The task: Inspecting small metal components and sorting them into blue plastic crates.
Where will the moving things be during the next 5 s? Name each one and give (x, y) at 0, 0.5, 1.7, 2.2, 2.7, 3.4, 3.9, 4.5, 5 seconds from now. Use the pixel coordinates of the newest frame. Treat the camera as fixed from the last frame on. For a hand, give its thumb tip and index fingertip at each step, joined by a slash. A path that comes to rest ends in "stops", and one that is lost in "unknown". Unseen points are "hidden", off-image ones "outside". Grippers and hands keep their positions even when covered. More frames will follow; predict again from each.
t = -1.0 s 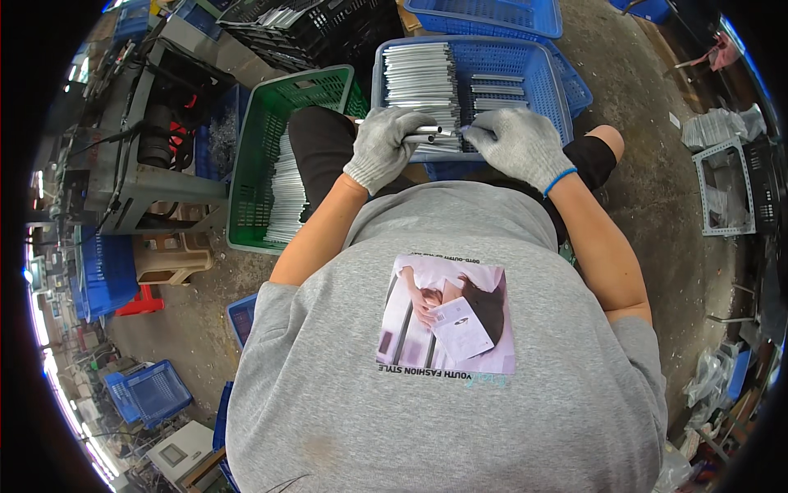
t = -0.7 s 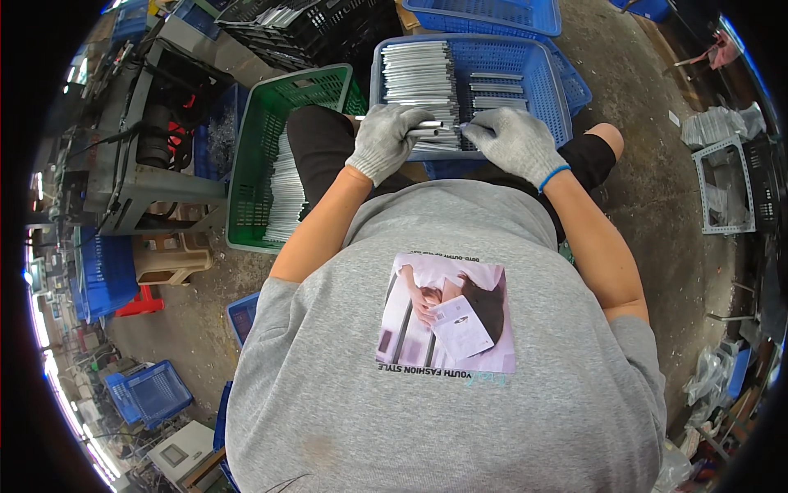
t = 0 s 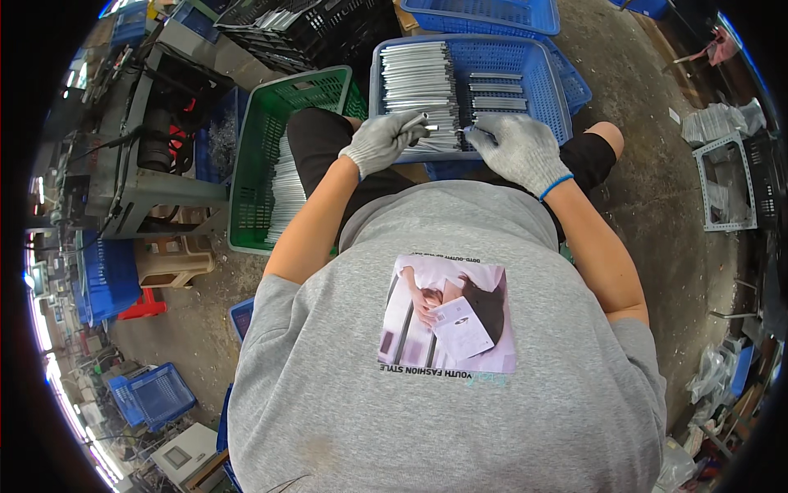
small metal deburring tool: (465, 129) (460, 132) (468, 129) (471, 134) (460, 135) (460, 129) (469, 117) (515, 126) (520, 110)
few silver metal tubes: (404, 127) (410, 130) (407, 126) (407, 129) (413, 131) (411, 127) (414, 118) (424, 143) (435, 140)
left hand: (415, 131)/(422, 131) (425, 135)/(431, 131) (419, 130)/(426, 122) (418, 131)/(418, 128) (426, 135)/(428, 131) (431, 132)/(431, 125) (429, 123)/(430, 117) (420, 150)/(428, 136) (419, 147)/(424, 134)
right hand: (478, 135)/(488, 138) (473, 135)/(484, 139) (476, 135)/(488, 141) (480, 138)/(491, 142) (476, 137)/(486, 137) (474, 133)/(485, 138) (476, 126)/(486, 135) (519, 129)/(526, 131) (523, 110)/(526, 114)

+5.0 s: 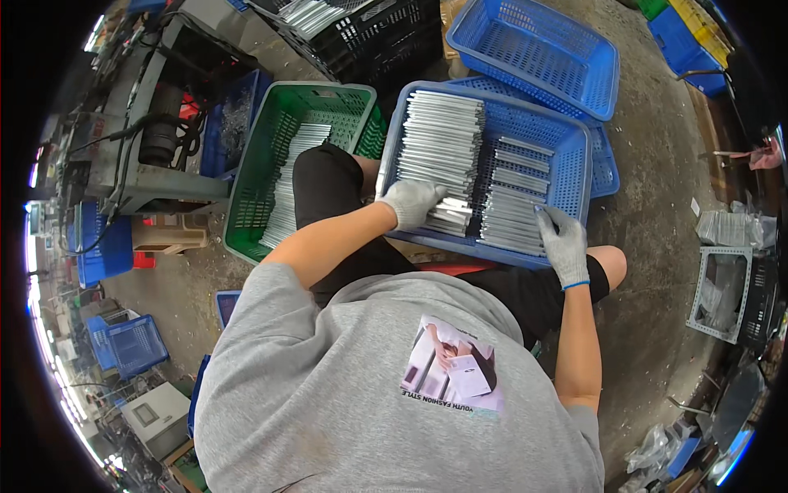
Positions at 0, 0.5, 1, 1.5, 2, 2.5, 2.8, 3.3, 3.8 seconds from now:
small metal deburring tool: (537, 208) (553, 190) (552, 180) (555, 169) (564, 164) (575, 158) (572, 164) (566, 159) (577, 167)
bunch of silver metal tubes: (522, 161) (522, 161) (522, 161) (522, 161) (522, 161) (522, 161) (529, 174) (527, 188) (540, 141)
left hand: (425, 207)/(433, 194) (429, 152)/(437, 130) (432, 158)/(437, 127) (436, 171)/(440, 137) (466, 187)/(472, 175) (506, 180)/(521, 149) (518, 178)/(524, 161) (520, 187)/(519, 182) (549, 132)/(549, 134)
right hand: (539, 213)/(542, 211) (555, 196)/(556, 197) (555, 190)/(560, 187) (557, 180)/(560, 177) (566, 175)/(566, 173) (577, 171)/(574, 175) (573, 174)/(573, 169) (570, 167)/(569, 164) (582, 172)/(571, 172)

